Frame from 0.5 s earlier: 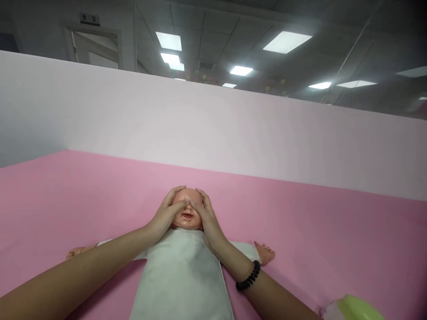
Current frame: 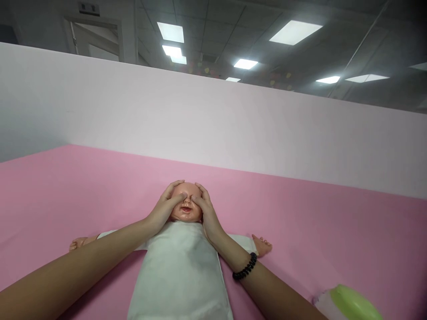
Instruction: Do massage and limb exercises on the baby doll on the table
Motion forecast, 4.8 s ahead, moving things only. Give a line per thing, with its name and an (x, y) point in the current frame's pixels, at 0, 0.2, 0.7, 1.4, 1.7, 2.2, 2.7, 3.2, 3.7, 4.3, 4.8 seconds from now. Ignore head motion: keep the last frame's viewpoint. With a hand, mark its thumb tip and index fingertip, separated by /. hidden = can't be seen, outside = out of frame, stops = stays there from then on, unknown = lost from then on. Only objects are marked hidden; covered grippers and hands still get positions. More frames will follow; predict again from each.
left hand: (185, 192)/(184, 181) (184, 191)/(184, 181) (186, 193)/(184, 181) (186, 192)/(184, 182) (182, 193)/(184, 182) (183, 191)/(184, 181) (185, 191)/(185, 182) (187, 192)/(185, 181) (187, 207)/(182, 181) (183, 215)/(181, 181) (181, 214)/(181, 181)
right hand: (193, 195)/(195, 184) (192, 194)/(195, 184) (192, 194)/(195, 184) (192, 195)/(195, 184) (195, 195)/(195, 184) (195, 194)/(195, 185) (193, 194)/(195, 184) (192, 194)/(195, 184) (186, 214)/(196, 182) (189, 218)/(195, 182) (189, 220)/(195, 183)

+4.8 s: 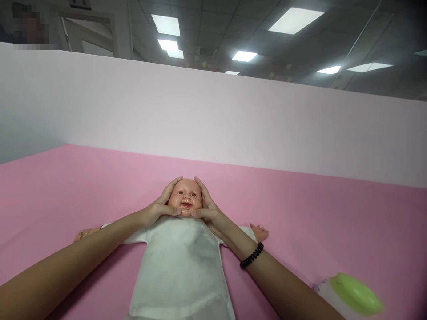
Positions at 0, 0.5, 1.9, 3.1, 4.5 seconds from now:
baby doll in white onesie: (182, 266) (182, 266) (182, 265) (183, 265) (182, 285)
left hand: (182, 209)/(182, 177) (182, 210)/(181, 177) (184, 211)/(181, 176) (179, 204)/(181, 177) (147, 232)/(149, 213)
right hand: (191, 215)/(196, 178) (190, 215)/(196, 178) (188, 214)/(195, 177) (189, 208)/(196, 177) (293, 231)/(297, 214)

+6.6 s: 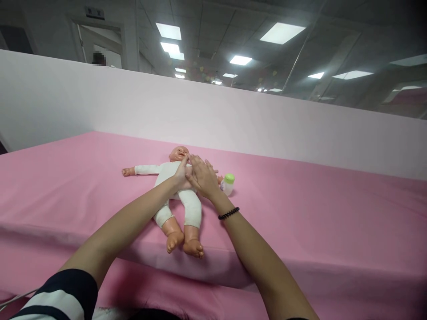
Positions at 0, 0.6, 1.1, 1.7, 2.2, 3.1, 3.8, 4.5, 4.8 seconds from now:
left hand: (192, 153)/(213, 162) (196, 153)/(208, 161) (180, 173)/(176, 180) (174, 172)/(176, 170) (176, 176)/(181, 168) (175, 173)/(179, 167) (177, 175)/(181, 170) (175, 172)/(174, 178) (177, 174)/(181, 168)
right hand: (190, 170)/(192, 155) (195, 165)/(197, 153) (176, 174)/(170, 168) (177, 174)/(184, 171) (177, 176)/(175, 166) (178, 175)/(179, 167) (177, 174)/(173, 168) (180, 174)/(175, 173) (177, 174)/(176, 167)

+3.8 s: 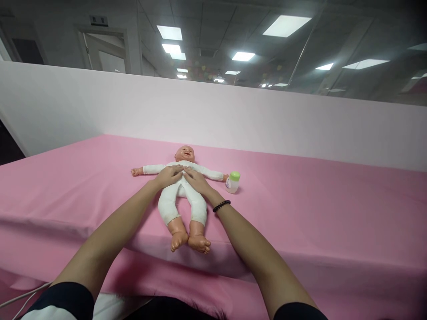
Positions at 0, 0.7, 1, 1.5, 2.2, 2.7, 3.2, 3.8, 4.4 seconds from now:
left hand: (183, 173)/(187, 169) (182, 171)/(180, 176) (183, 173)/(186, 167) (181, 171)/(178, 177) (181, 170)/(181, 171) (184, 174)/(188, 168) (182, 171)/(178, 172) (182, 171)/(183, 164) (153, 171)/(151, 166)
right hand: (183, 173)/(179, 167) (186, 172)/(181, 172) (183, 173)/(182, 166) (188, 172)/(187, 178) (185, 173)/(189, 169) (185, 174)/(181, 167) (185, 172)/(192, 168) (189, 170)/(192, 164) (211, 175)/(218, 172)

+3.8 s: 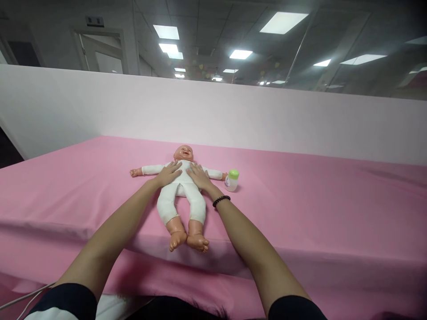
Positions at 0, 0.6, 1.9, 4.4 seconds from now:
left hand: (181, 170)/(182, 163) (152, 171)/(150, 166) (164, 160)/(163, 155) (157, 157)/(153, 152)
right hand: (187, 169)/(190, 163) (209, 174)/(217, 171) (212, 160)/(214, 154) (214, 162)/(220, 155)

